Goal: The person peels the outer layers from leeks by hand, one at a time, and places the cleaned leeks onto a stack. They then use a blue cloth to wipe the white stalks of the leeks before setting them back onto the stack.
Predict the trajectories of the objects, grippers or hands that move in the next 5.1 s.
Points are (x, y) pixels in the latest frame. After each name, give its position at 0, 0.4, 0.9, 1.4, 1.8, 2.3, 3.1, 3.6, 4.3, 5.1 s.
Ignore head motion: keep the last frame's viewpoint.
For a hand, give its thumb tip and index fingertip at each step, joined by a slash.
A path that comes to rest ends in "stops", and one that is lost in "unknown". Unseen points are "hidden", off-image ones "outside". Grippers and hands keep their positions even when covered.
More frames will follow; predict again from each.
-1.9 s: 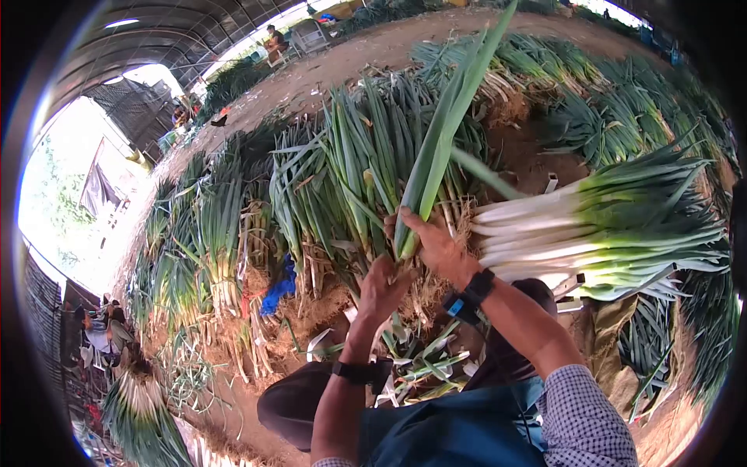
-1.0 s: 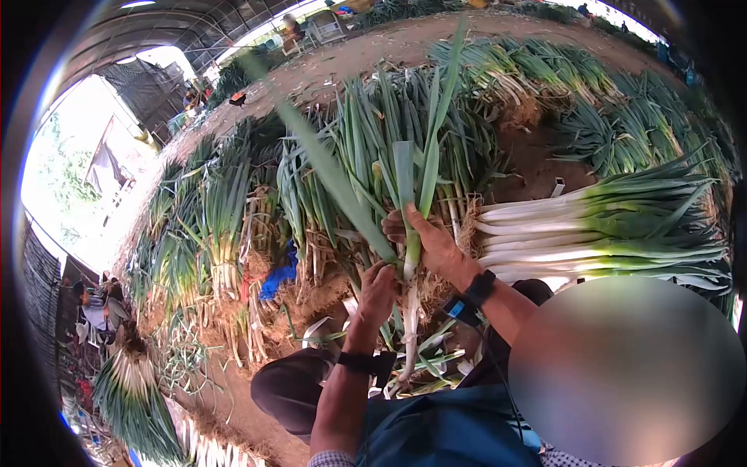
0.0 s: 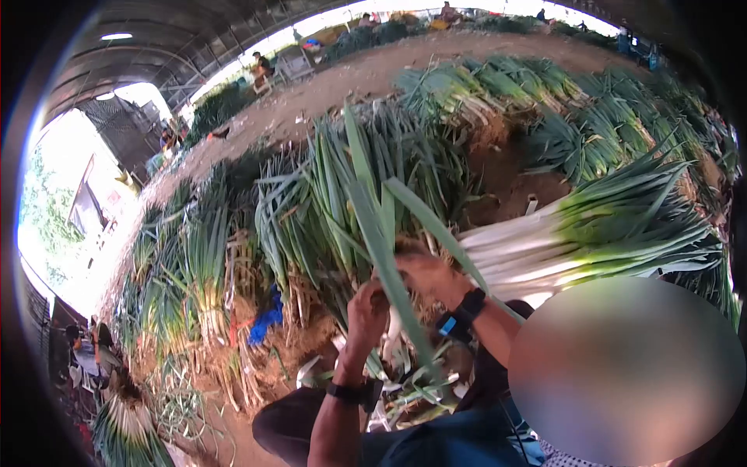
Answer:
leek with long white stalk and green leaves: (399, 280) (400, 285) (407, 254) (414, 246) (438, 227) (377, 228) (376, 247) (385, 232) (402, 229) (456, 214)
left hand: (386, 297)/(384, 288) (395, 312)/(389, 310) (377, 327)/(374, 318) (376, 311)/(377, 315) (388, 334)/(357, 306) (367, 320)/(377, 328) (364, 326)/(376, 320) (375, 319)/(365, 305) (407, 315)/(385, 286) (385, 371)/(380, 379)
right hand: (382, 261)/(376, 251) (388, 241)/(388, 245) (403, 218)/(405, 222) (397, 230)/(397, 231) (430, 196)/(433, 213) (380, 279)/(386, 278) (393, 283)/(391, 280) (410, 244)/(413, 241) (389, 250)/(391, 255) (442, 196)/(446, 211)

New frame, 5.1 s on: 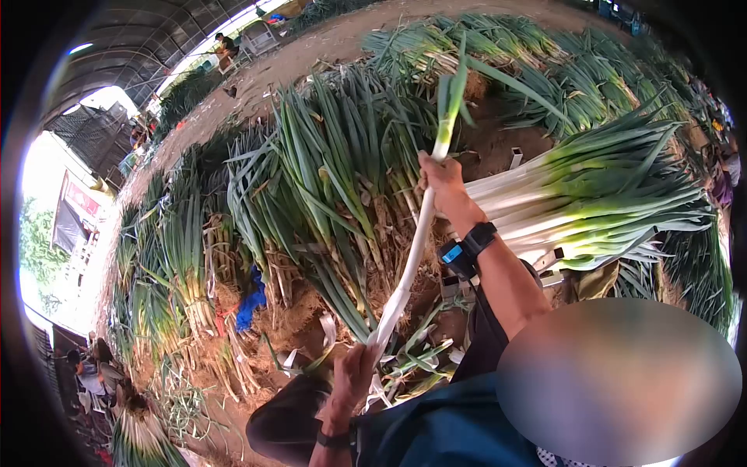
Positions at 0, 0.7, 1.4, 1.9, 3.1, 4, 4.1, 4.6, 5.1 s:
leek with long white stalk and green leaves: (435, 169) (440, 163) (446, 165) (366, 220) (215, 367) (223, 357) (218, 360) (212, 361) (222, 365)
left hand: (373, 349)/(369, 357) (379, 299)/(378, 300) (382, 312)/(375, 314) (348, 319)/(338, 296) (212, 361)/(219, 351) (217, 341)/(226, 338) (213, 346)/(221, 343) (205, 357)/(211, 349) (211, 358)/(220, 355)
right hand: (418, 152)/(424, 167) (436, 138)/(434, 151) (438, 141)/(442, 156) (350, 223)/(354, 212) (322, 333)/(318, 319) (339, 256)/(347, 258) (370, 220)/(372, 227) (357, 269)/(361, 256) (374, 292)/(371, 282)

